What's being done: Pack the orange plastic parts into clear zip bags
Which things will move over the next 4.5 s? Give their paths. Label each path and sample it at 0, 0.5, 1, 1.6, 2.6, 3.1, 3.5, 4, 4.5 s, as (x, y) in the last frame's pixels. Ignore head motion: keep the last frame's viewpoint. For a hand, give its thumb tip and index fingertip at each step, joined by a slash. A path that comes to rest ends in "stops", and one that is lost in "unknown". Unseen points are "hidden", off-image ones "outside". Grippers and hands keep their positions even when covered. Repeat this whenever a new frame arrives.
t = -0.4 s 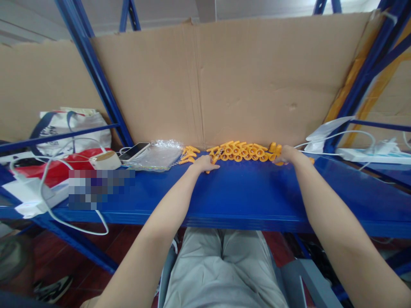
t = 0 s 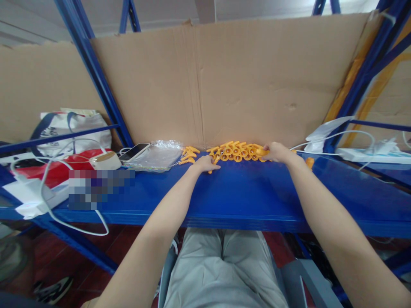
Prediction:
orange T-handle corkscrew: (214, 163) (216, 165) (218, 162) (221, 159) (224, 155) (223, 154) (223, 152) stops
orange plastic sleeve: (262, 152) (242, 154) (243, 154) (241, 155) (242, 155) (242, 151) (240, 151) (239, 149) (241, 148)
left hand: (219, 167)/(212, 165) (221, 167)/(214, 166) (219, 165)/(213, 161) (218, 161)/(213, 158) (223, 155)/(222, 152) (227, 155)/(222, 152) (225, 154)/(222, 150) stops
right hand: (263, 158)/(261, 154) (243, 158)/(242, 153) (243, 158)/(242, 154) (239, 159)/(236, 151) (241, 159)/(237, 155) (241, 156)/(237, 147) (243, 148)/(240, 150) (243, 151)/(242, 148) (244, 140)/(242, 153)

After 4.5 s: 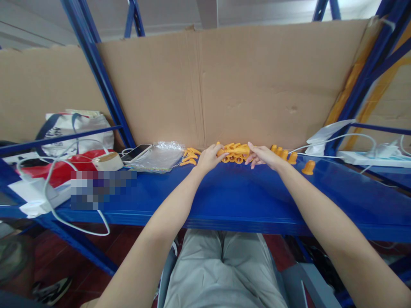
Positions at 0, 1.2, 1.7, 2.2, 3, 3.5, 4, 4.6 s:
orange T-handle corkscrew: (223, 151) (223, 150) (224, 150) (224, 150) (224, 150) (235, 142) (243, 140) (223, 142)
orange plastic sleeve: (242, 150) (241, 148) (242, 148) (241, 148) (240, 148) (250, 142) (255, 144) hidden
left hand: (225, 153)/(223, 150) (226, 152)/(223, 149) (228, 152)/(225, 148) (227, 151)/(224, 148) (227, 152)/(224, 148) (213, 152)/(211, 141) (199, 163)/(194, 155) (199, 164)/(196, 156)
right hand: (245, 142)/(243, 155) (244, 151)/(245, 146) (246, 141)/(249, 155) (244, 150)/(245, 148) (244, 144)/(244, 149) (252, 140)/(255, 142) (248, 146)/(255, 142) (223, 150)/(223, 145)

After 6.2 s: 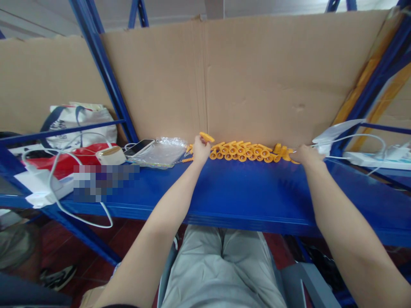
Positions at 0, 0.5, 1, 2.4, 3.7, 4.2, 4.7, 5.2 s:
orange T-handle corkscrew: (206, 138) (213, 148) (225, 164) (226, 159) (226, 152) stops
orange plastic sleeve: hidden hidden hidden (250, 158) (246, 150) (246, 151) (246, 149) (247, 147)
left hand: (207, 143)/(203, 135) (214, 151)/(215, 146) (224, 167)/(222, 165) (227, 161)/(226, 157) (231, 154)/(226, 149) stops

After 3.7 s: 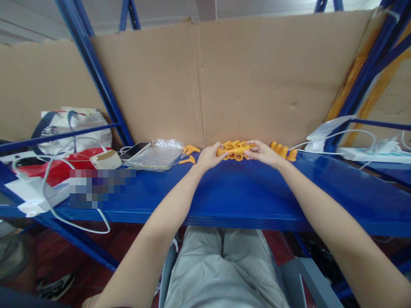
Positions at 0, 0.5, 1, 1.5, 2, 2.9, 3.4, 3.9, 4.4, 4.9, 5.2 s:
orange T-handle corkscrew: (222, 152) (221, 151) (222, 151) (223, 150) (221, 150) (222, 149) (223, 150) (224, 149) (224, 149) (226, 148) (255, 132)
orange plastic sleeve: (241, 150) (241, 150) (242, 148) (241, 146) (241, 147) (241, 146) (242, 146) (244, 147) (244, 148) (244, 148) (270, 138)
left hand: (227, 154)/(222, 149) (227, 153)/(222, 148) (226, 153)/(222, 148) (226, 151)/(223, 147) (225, 152)/(222, 147) (226, 150)/(222, 146) (227, 151)/(223, 146) (228, 151)/(225, 145) (228, 152)/(225, 147) (227, 152)/(225, 143) (210, 152)/(206, 143)
right hand: (242, 151)/(244, 146) (242, 143)/(247, 153) (242, 151)/(245, 145) (242, 141)/(249, 151) (240, 147)/(243, 147) (242, 146)/(244, 146) (243, 144)/(247, 149) (246, 137)/(251, 152) (246, 138)/(248, 152) (248, 142)/(248, 146) (270, 133)/(273, 136)

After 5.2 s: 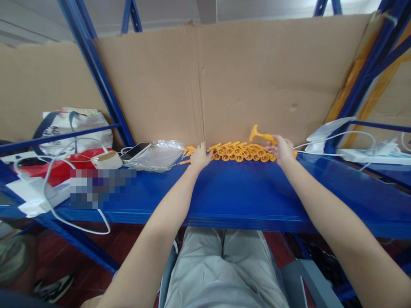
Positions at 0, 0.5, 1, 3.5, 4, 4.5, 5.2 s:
orange T-handle corkscrew: (256, 133) (263, 135) (264, 146) stops
orange plastic sleeve: (270, 139) (273, 144) (273, 151) (268, 151) (268, 151) (268, 151) hidden
orange T-handle corkscrew: (186, 162) (189, 162) (191, 163) (219, 166) (224, 167) (225, 163) (224, 155)
orange plastic sleeve: (295, 155) (295, 155) (295, 155) (260, 164) (253, 164) (242, 163) (244, 154)
left hand: (210, 153)/(206, 144) (203, 163)/(201, 158) (204, 164)/(204, 160) (216, 168)/(215, 159) (216, 170)/(219, 170) (220, 166)/(223, 163) (222, 158)/(223, 152)
right hand: (271, 135)/(273, 137) (267, 148)/(271, 141) (269, 155)/(271, 148) (257, 168)/(258, 162) (254, 172)/(255, 167) (245, 168)/(239, 162) (246, 158)/(238, 151)

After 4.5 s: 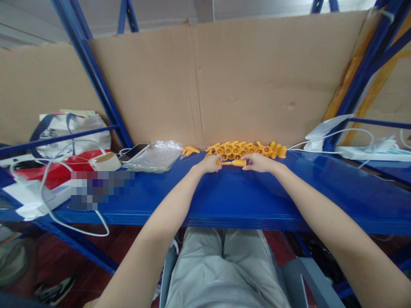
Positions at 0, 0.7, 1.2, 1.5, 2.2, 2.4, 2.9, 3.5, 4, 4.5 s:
orange T-handle corkscrew: (223, 163) (222, 154) (221, 153) (222, 152) (221, 151) (221, 150) stops
orange plastic sleeve: (240, 163) (242, 153) (240, 152) (242, 152) (241, 149) (241, 147) (241, 146) stops
left hand: (219, 166)/(222, 163) (221, 157)/(222, 152) (224, 156)/(222, 150) (225, 155)/(222, 150) (226, 152)/(221, 148) (225, 152)/(221, 148) (226, 151)/(221, 147) stops
right hand: (244, 168)/(238, 161) (244, 157)/(236, 150) (242, 148)/(239, 149) (243, 145)/(241, 150) (245, 140)/(242, 151) (242, 151)/(242, 143) (241, 147)/(244, 146) (244, 139)/(249, 152) (244, 138)/(245, 150) (243, 145)/(246, 143)

